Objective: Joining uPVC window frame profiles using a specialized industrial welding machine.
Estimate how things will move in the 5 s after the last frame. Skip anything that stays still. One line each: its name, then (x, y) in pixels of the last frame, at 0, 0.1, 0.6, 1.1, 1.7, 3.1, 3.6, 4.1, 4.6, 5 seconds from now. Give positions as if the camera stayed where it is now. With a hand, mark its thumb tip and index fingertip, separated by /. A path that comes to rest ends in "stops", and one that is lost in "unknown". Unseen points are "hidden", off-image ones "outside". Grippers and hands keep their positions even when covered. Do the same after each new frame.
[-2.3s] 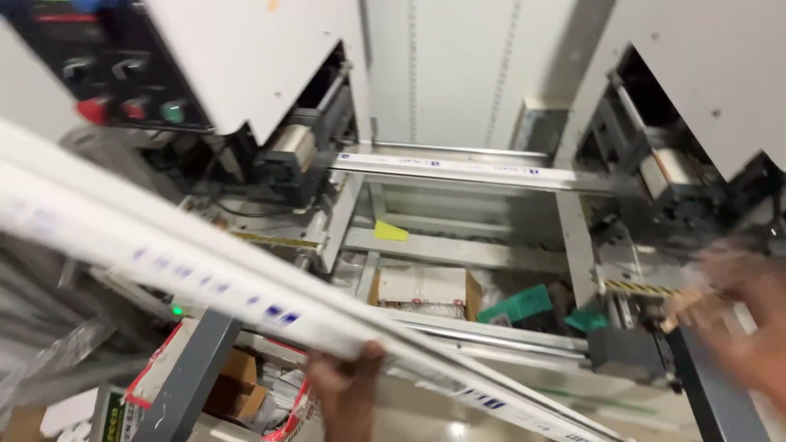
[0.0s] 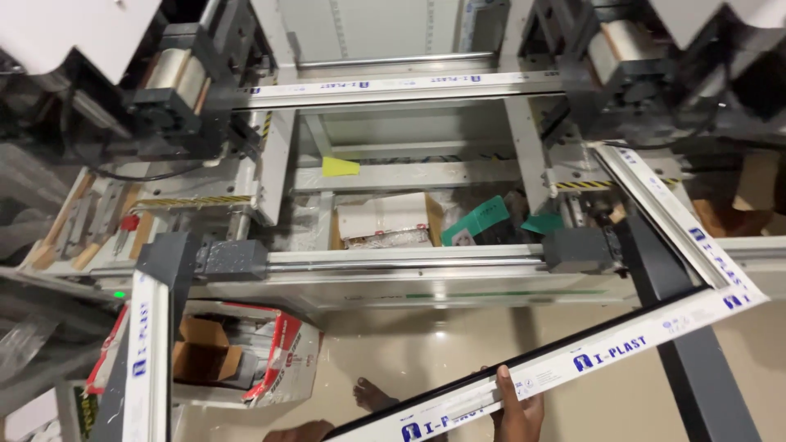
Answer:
white U-shaped uPVC window frame section: (485, 394) (458, 391) (430, 330) (409, 242) (406, 240) (415, 237) (411, 235) (415, 230) (415, 228) (423, 235)
left hand: outside/(330, 435) (328, 417)/(319, 393) (291, 350)/(296, 321) (304, 262)/(301, 231) (479, 229)/(474, 197) (579, 243)/(571, 222) (580, 241)/(571, 221) (576, 238)/(569, 218) (580, 234)/(575, 212) (581, 237)/(576, 214)
right hand: (504, 372)/(514, 365) (498, 370)/(508, 359) (466, 339)/(469, 329) (438, 259)/(446, 256) (467, 267)/(480, 259) outside (726, 175)/(747, 165) (631, 197)/(636, 212) (632, 195)/(638, 212) (615, 216)/(619, 228)

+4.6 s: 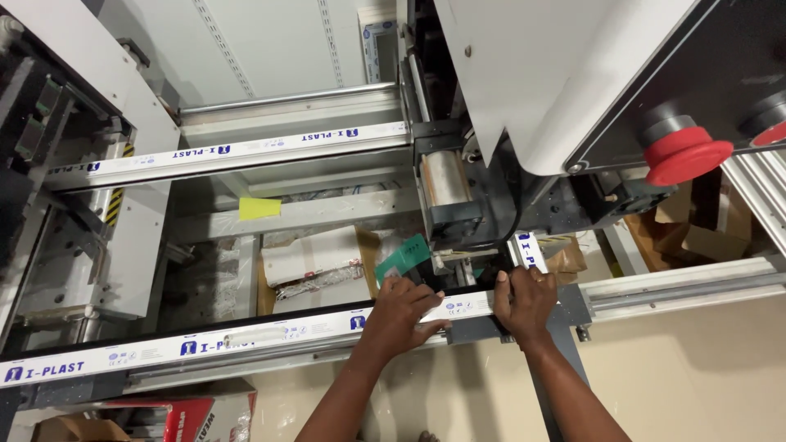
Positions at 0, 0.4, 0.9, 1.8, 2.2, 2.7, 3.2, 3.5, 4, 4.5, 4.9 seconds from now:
white U-shaped uPVC window frame section: (260, 336) (279, 337) (257, 324) (210, 341) (216, 342) (232, 342) (233, 343) stops
left hand: (447, 325)/(442, 298) (446, 331)/(440, 302) (108, 402)/(72, 395) (8, 441)/outside (20, 439)/outside (25, 437)/outside (24, 435)/outside (26, 436)/outside (20, 434)/outside (26, 434)/outside (28, 433)/outside
right hand: (502, 271)/(511, 290) (484, 299)/(491, 311) (293, 407)/(317, 420) (95, 431)/(100, 423) outside outside outside outside outside outside outside

